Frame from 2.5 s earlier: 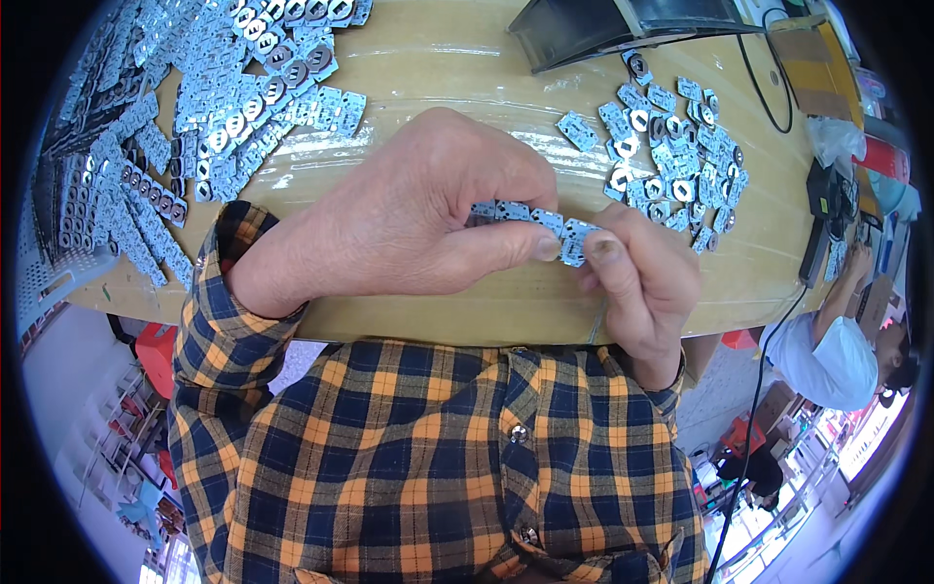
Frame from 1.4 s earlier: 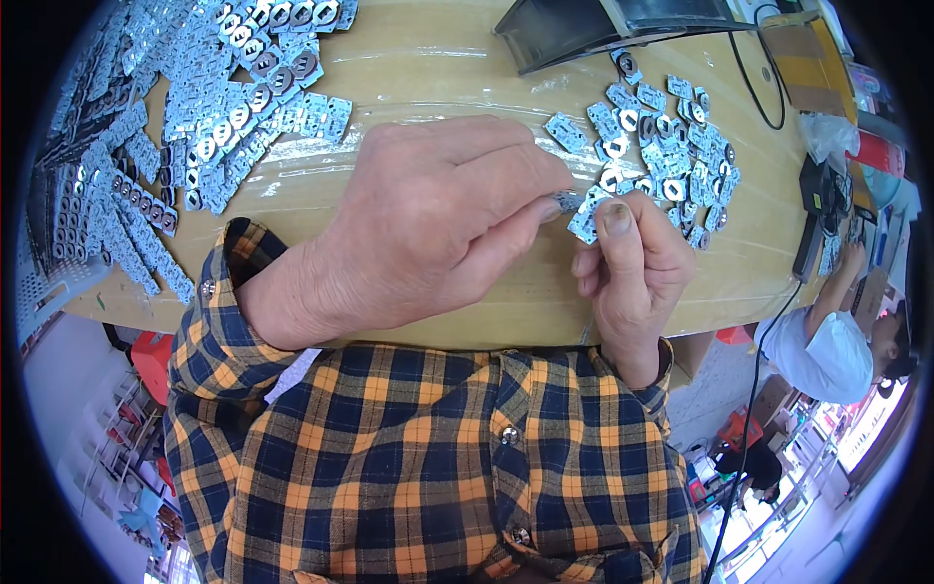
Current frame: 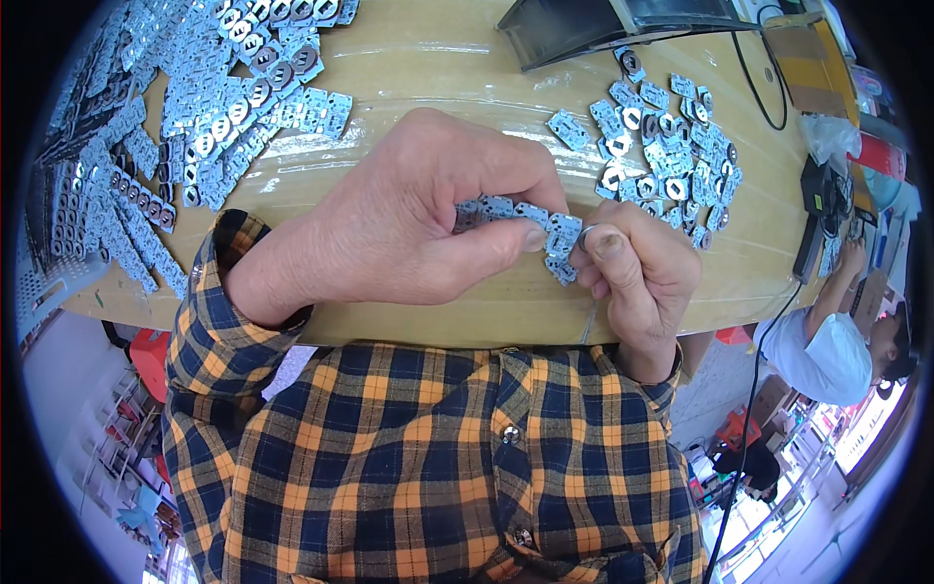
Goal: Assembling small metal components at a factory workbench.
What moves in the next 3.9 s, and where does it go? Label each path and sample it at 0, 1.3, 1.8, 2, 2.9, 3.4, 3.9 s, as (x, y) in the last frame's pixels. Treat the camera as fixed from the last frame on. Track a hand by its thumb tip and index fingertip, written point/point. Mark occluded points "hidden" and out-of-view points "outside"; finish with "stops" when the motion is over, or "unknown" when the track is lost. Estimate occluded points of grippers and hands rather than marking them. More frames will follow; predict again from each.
strip of small circuit boards: (514, 216) (560, 211) (539, 210) (520, 191) (561, 194) (561, 206) (549, 207)
small circuit board piece: hidden hidden hidden (574, 210) (595, 219) (593, 214) (539, 252)
left hand: (528, 232)/(545, 220) (531, 201)/(568, 188) (542, 218)/(575, 201) (539, 207)/(573, 188) (547, 198)/(562, 177) (545, 207)/(565, 189) (549, 212)/(572, 192)
right hand: (593, 229)/(580, 248) (614, 193)/(599, 236) (637, 190)/(610, 208) (630, 200)/(604, 218) (627, 193)/(598, 237) (618, 191)/(598, 233) (603, 208)/(590, 225)

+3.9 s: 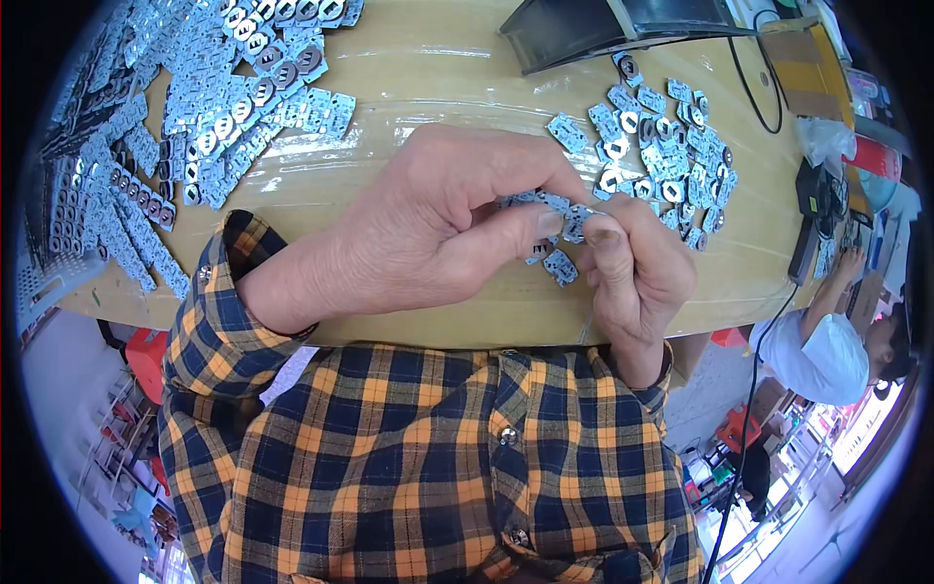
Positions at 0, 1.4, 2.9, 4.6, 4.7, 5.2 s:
strip of small circuit boards: (549, 207) (560, 187) (564, 205) (571, 193) (569, 192) (582, 224)
left hand: (549, 212)/(571, 193) (542, 191)/(566, 168) (553, 205)/(568, 189) (551, 205)/(574, 189) (552, 192)/(570, 173) (563, 217)/(581, 198)
right hand: (601, 208)/(588, 225) (621, 198)/(584, 233) (621, 221)/(589, 238) (617, 201)/(602, 227) (638, 191)/(620, 208) (617, 213)/(587, 246)

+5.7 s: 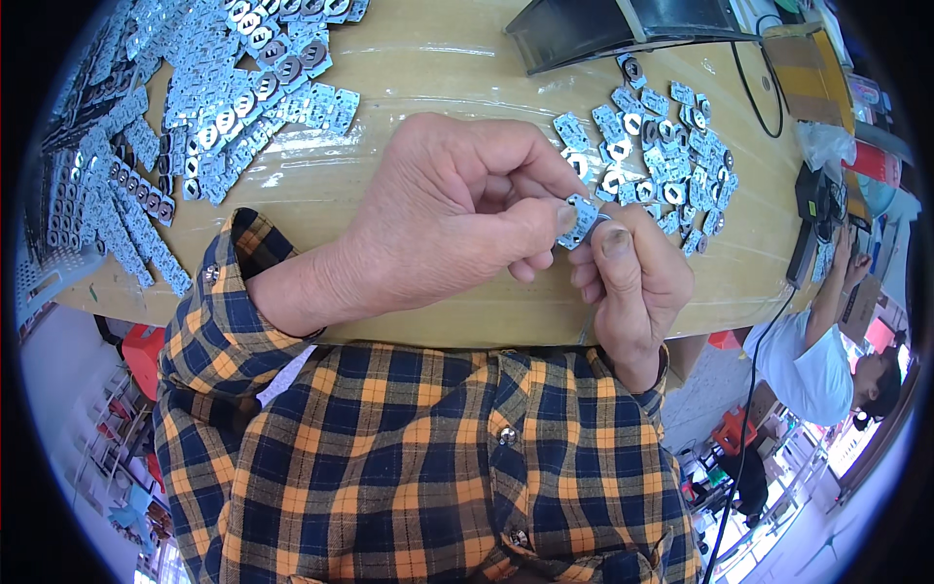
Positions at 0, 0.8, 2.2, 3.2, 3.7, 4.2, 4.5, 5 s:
strip of small circuit boards: (579, 220) (593, 219) (577, 188) (582, 194) hidden hidden hidden hidden
strip of small circuit boards: hidden hidden hidden hidden hidden (392, 139) (516, 184) (491, 195)
left hand: (549, 208)/(573, 197) (565, 209)/(591, 187) (563, 195)/(566, 190) (554, 207)/(569, 175) (366, 137)/(385, 100) (363, 144)/(393, 100) (473, 205)/(513, 153) (366, 150)/(440, 91)
right hand: (608, 220)/(583, 248) (632, 204)/(589, 247) (580, 186)/(588, 198) (614, 172)/(589, 218) (606, 245)/(587, 275) (640, 198)/(599, 218) (612, 195)/(569, 186) (600, 190)/(560, 191)

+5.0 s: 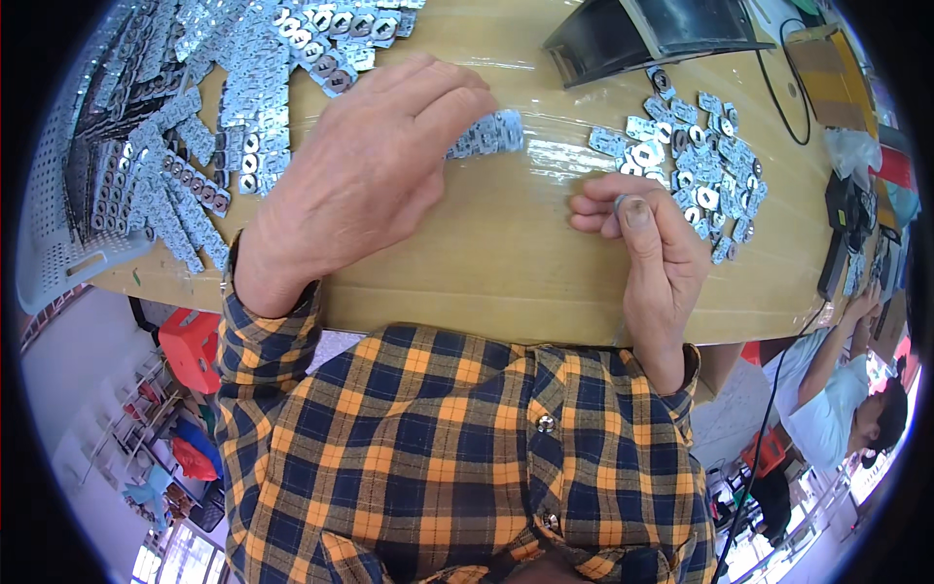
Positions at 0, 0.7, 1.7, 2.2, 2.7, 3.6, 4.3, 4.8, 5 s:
strip of small circuit boards: (482, 136) (473, 159) (536, 162) (519, 182) (484, 208) (591, 228) (625, 198) stops
strip of small circuit boards: (535, 200) (504, 214) (504, 214) (504, 214) (504, 214) hidden hidden hidden hidden
left hand: (420, 155)/(488, 103) (509, 195)/(534, 103) (538, 193)/(554, 157) (500, 176)/(499, 136) (457, 198)/(428, 177) (605, 244)/(610, 235) (572, 200)/(620, 178) (584, 201)/(617, 185) (585, 196)/(615, 177)
right hand: (634, 197)/(598, 198) (611, 198)/(586, 200) (618, 225)/(582, 234) (604, 235)/(582, 245) (560, 250)/(557, 253) (664, 210)/(636, 248) (652, 208)/(633, 225) (663, 200)/(637, 226) (662, 194)/(638, 224)

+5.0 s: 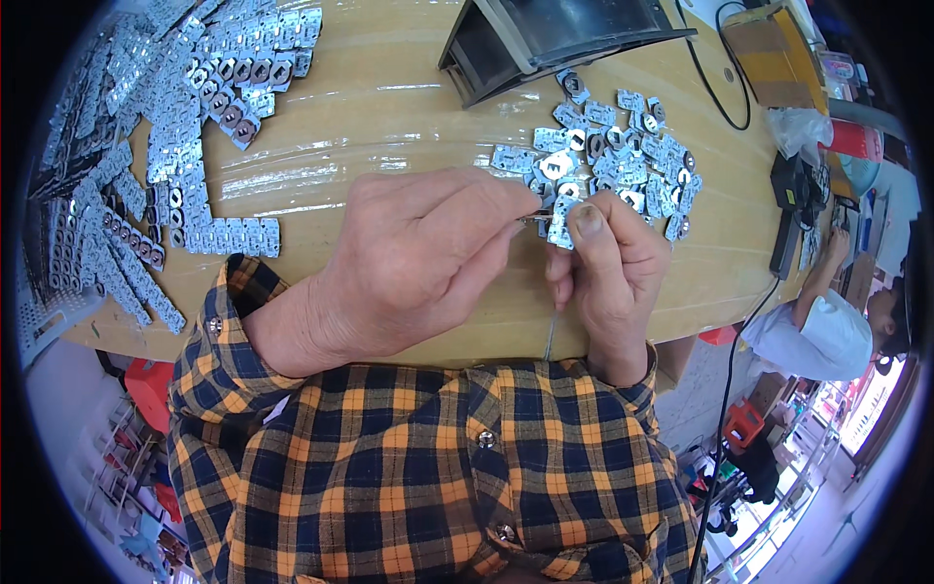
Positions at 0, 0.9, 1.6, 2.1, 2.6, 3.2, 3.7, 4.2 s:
strip of small circuit boards: (534, 216) (497, 237) (484, 256) (493, 229) (513, 223) (483, 215) (483, 215) (494, 234)
left hand: (500, 221)/(527, 200) (508, 236)/(527, 222) (493, 270)/(506, 263) (524, 240)/(532, 213) (501, 231)/(531, 210) (499, 218)/(512, 194) (508, 224)/(523, 208) (515, 247)/(536, 225)
right hand: (583, 207)/(562, 239) (575, 238)/(571, 249) (518, 274)/(535, 288) (595, 211)/(571, 256) (579, 221)/(556, 260) (577, 199)/(574, 256) (595, 206)/(598, 240) (561, 243)/(549, 264)

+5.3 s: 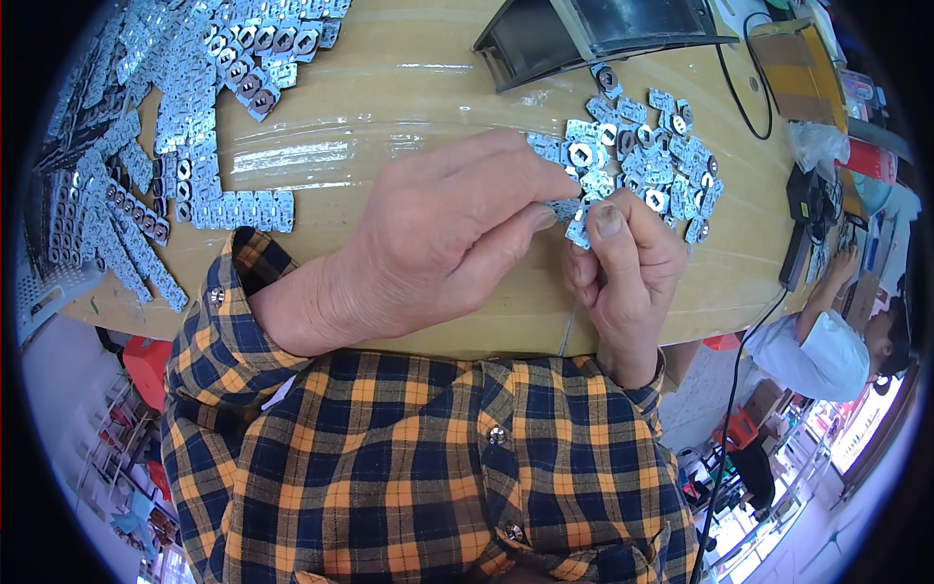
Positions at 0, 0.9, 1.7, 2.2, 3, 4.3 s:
strip of small circuit boards: (559, 209) (539, 205) (556, 234) (555, 211) (549, 214) (563, 213)
left hand: (531, 210)/(569, 188) (543, 227)/(567, 207) (556, 223)/(561, 213) (536, 216)/(562, 186) (533, 219)/(555, 198) (564, 235)/(574, 214)
right hand: (606, 203)/(587, 249) (643, 204)/(620, 234) (616, 217)/(586, 262) (619, 205)/(590, 247) (615, 207)/(590, 237) (621, 208)/(595, 253)

